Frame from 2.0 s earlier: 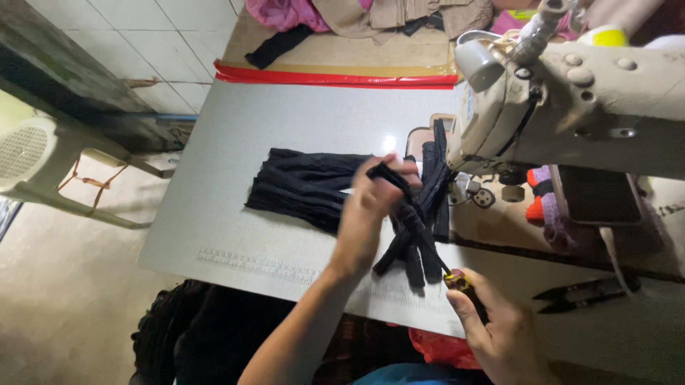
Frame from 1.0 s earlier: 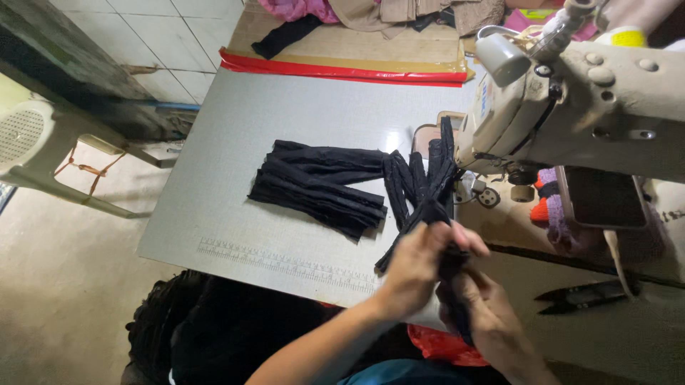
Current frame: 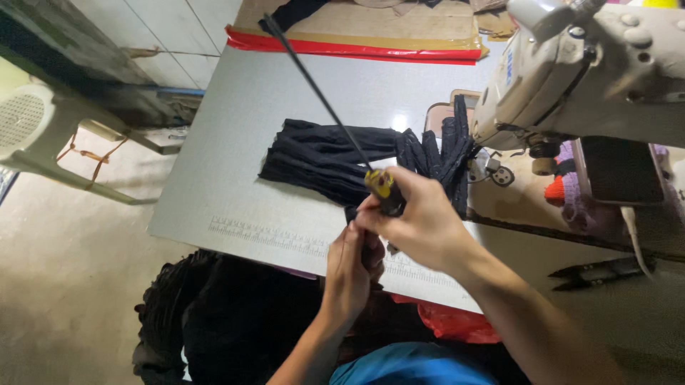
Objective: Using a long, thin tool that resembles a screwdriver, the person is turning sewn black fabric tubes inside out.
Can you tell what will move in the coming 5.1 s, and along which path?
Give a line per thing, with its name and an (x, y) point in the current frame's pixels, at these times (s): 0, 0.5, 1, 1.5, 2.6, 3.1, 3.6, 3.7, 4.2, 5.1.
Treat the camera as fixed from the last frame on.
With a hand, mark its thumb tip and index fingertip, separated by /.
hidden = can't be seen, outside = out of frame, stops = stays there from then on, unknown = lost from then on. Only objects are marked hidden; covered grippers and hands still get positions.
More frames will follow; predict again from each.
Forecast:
long screwdriver with yellow and brown handle: (353, 144) (407, 118) (545, 234) (515, 268) (519, 260) (547, 234) (546, 243) (545, 235) (500, 241) (502, 256)
black fabric tube: (364, 241) (393, 206) (422, 212) (422, 212) hidden hidden hidden hidden hidden hidden
black fabric tube: hidden (341, 133) (341, 133) (348, 129) (398, 217) (419, 216) (417, 210) (425, 203) (432, 164) (408, 175)
left hand: (356, 225)/(371, 248) (395, 261)/(371, 227) (382, 149)/(382, 142) (373, 130)/(360, 131) (410, 187)/(409, 197) (453, 218)/(461, 205) (450, 206)/(445, 203) (461, 210)/(457, 207) (422, 170)/(448, 175) (422, 134)/(429, 133)
right hand: (362, 211)/(370, 202) (406, 196)/(422, 187) (517, 304)/(522, 286) (519, 323)/(532, 317) (551, 298)/(567, 271) (582, 265)/(604, 242) (575, 268)/(592, 248) (565, 265)/(586, 242) (515, 283)/(524, 266) (522, 300)/(519, 292)

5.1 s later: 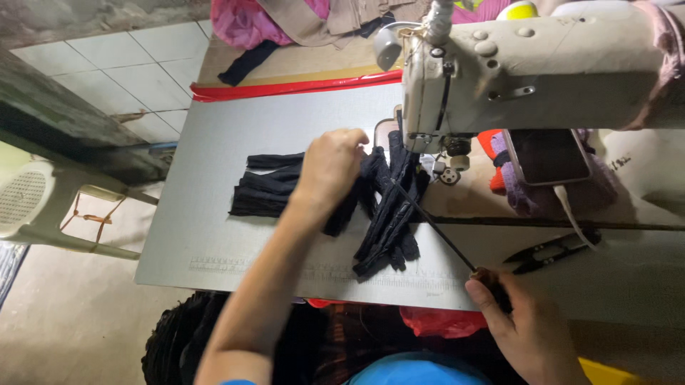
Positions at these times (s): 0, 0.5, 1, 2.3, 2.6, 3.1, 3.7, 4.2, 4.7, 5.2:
long screwdriver with yellow and brown handle: (453, 248) (454, 252) (412, 231) (409, 232) (395, 235) (391, 229) (396, 227) (390, 235) (345, 174) (412, 255)
black fabric tube: (359, 187) (356, 166) (323, 161) (334, 163) (336, 159) (319, 160) (355, 183) (355, 204) (321, 201) (339, 211)
left hand: (361, 149)/(367, 147) (350, 135)/(351, 137) (334, 163)/(340, 158) (349, 168)/(356, 163) (339, 162)/(359, 162) (301, 147)/(337, 154) (347, 156)/(372, 176) (339, 164)/(365, 182) (322, 197)/(335, 167) (345, 221)/(350, 189)
right hand: (473, 286)/(476, 280) (478, 290)/(480, 285) (436, 262)/(435, 261) (432, 266)/(426, 262) (412, 258)/(398, 268) (410, 252)/(396, 270) (412, 249)/(399, 265) (404, 254)/(399, 269) (338, 231)/(349, 223) (384, 290)/(393, 290)

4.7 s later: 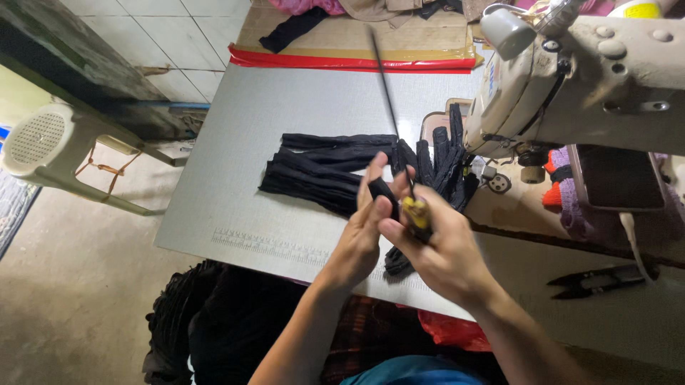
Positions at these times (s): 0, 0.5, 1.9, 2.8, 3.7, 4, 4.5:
long screwdriver with yellow and brown handle: (405, 169) (464, 267) (463, 277) (484, 264) (501, 269) (514, 255) (486, 262)
black fabric tube: (383, 198) (402, 209) (408, 194) stops
black fabric tube: (337, 156) (337, 156) (340, 148) (374, 245) (383, 245) (380, 247) (428, 244)
black fabric tube: (338, 140) (338, 140) (363, 129) (343, 134) stops
left hand: (379, 192)/(392, 160) (399, 221)/(403, 185) (361, 150)/(356, 150) (384, 210)/(386, 216) (398, 223)/(401, 225) (433, 238)/(442, 228) (447, 233)/(451, 235)
right hand: (388, 231)/(401, 223) (428, 299)/(437, 301) (450, 324)/(474, 337) (511, 294)/(523, 275) (530, 296)/(551, 274) (532, 274)/(553, 258) (510, 285)/(525, 265)

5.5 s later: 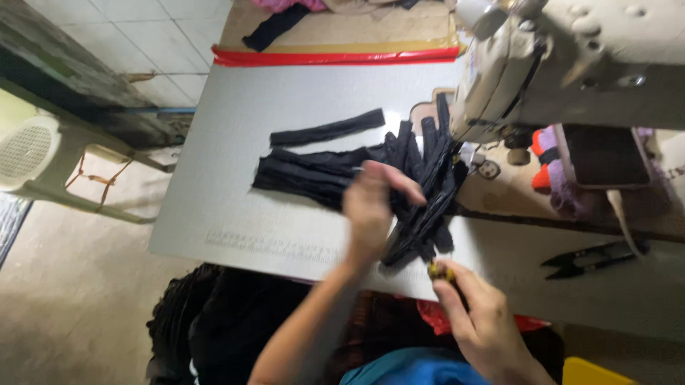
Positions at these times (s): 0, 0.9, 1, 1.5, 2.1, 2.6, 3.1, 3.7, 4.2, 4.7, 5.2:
long screwdriver with yellow and brown handle: (426, 255) (408, 268) (432, 269) (388, 315) (466, 305) (462, 305) (458, 303) (483, 262) (490, 257) (504, 260) (530, 244)
black fabric tube: (398, 203) (306, 172) (293, 164) (224, 181) (447, 316) (422, 210) hidden hidden hidden hidden hidden
black fabric tube: (327, 130) (327, 130) (327, 130) (327, 130) (327, 130) (327, 130) (337, 127) (361, 228) (367, 239) (379, 238) (406, 226)
left hand: (398, 180)/(433, 206) (285, 153)/(315, 169) (292, 164)/(336, 179) (263, 197)/(283, 190) (434, 305)/(439, 307) (423, 162)/(411, 160) (365, 120)/(364, 124) (372, 217)/(371, 217) (374, 211)/(373, 224) (388, 220)/(387, 232) (422, 226)/(447, 207)
right hand: (442, 284)/(439, 260) (424, 307)/(426, 308) (425, 302)/(434, 300) (431, 352)/(419, 345) (428, 331)/(459, 326) (448, 337)/(442, 334) (447, 336)/(449, 338) (527, 297)/(521, 263) (538, 285)/(538, 249) (549, 289)/(548, 250) (577, 270)/(573, 227)

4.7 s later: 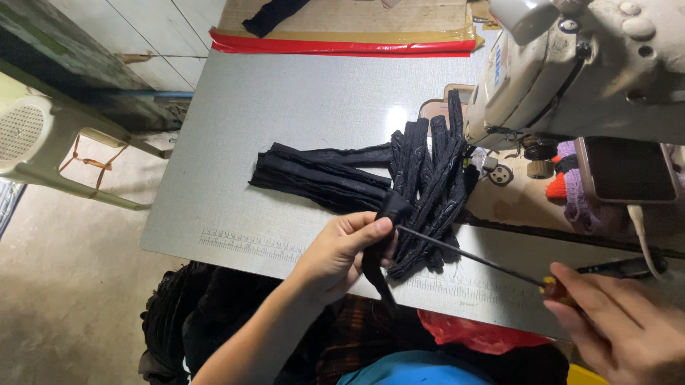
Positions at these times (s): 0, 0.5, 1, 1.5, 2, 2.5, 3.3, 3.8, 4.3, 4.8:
long screwdriver with yellow and brown handle: (508, 272) (538, 257) (537, 244) (438, 271) (448, 248) (430, 268) (553, 259) (551, 261) (566, 291) (495, 290)
black fabric tube: (378, 246) (408, 238) (444, 176) (396, 191) (429, 209) (425, 248) (442, 307) (457, 294) (458, 156) (458, 156)
black fabric tube: (337, 156) (337, 156) (337, 156) (337, 156) (337, 156) (337, 156) (337, 156) (337, 156) (339, 157) (370, 226)
left hand: (388, 225)/(387, 238) (425, 237)/(452, 216) (398, 183)/(408, 203) (398, 203)/(431, 226) (457, 228)/(480, 253) (396, 203)/(429, 217) (428, 304)/(405, 313) (437, 298)/(429, 300) (368, 153)/(364, 150) (372, 226)/(377, 219)
right hand: (556, 304)/(556, 264) (586, 287)/(586, 242) (564, 286)/(566, 252) (458, 300)/(447, 279) (465, 284)/(450, 261) (454, 295)/(426, 292) (454, 302)/(488, 306) (463, 322)/(497, 321) (492, 330)/(523, 338) (523, 320)/(516, 299)

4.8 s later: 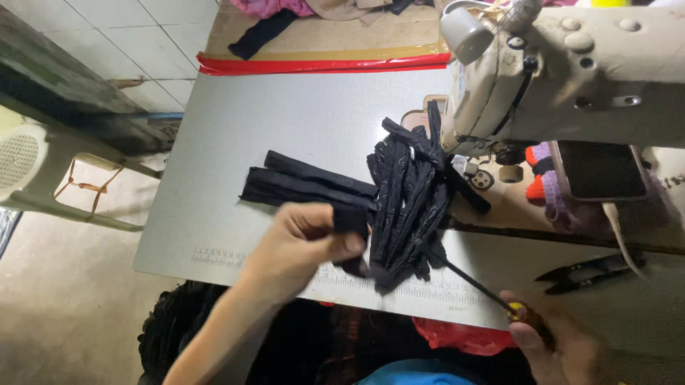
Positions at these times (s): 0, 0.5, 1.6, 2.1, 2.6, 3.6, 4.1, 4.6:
long screwdriver with yellow and brown handle: (487, 293) (490, 283) (511, 268) (524, 262) (466, 266) (414, 269) (441, 261) (517, 308)
black fabric tube: (351, 235) (360, 268) (370, 257) (391, 230) (400, 177) (385, 223) (441, 264) (478, 336)
left hand: (358, 235)/(362, 228) (367, 245)/(368, 259) (389, 252)/(395, 235) (391, 216)/(391, 208) (371, 181)/(413, 208) (346, 178)/(376, 194) (433, 227)/(455, 261) (440, 344)/(429, 348)
right hand: (514, 321)/(507, 300) (525, 309)/(531, 271) (553, 297)/(552, 253) (557, 295)/(566, 264) (484, 300)/(487, 280) (433, 285)/(412, 296) (452, 276)/(430, 281) (472, 343)/(484, 325)

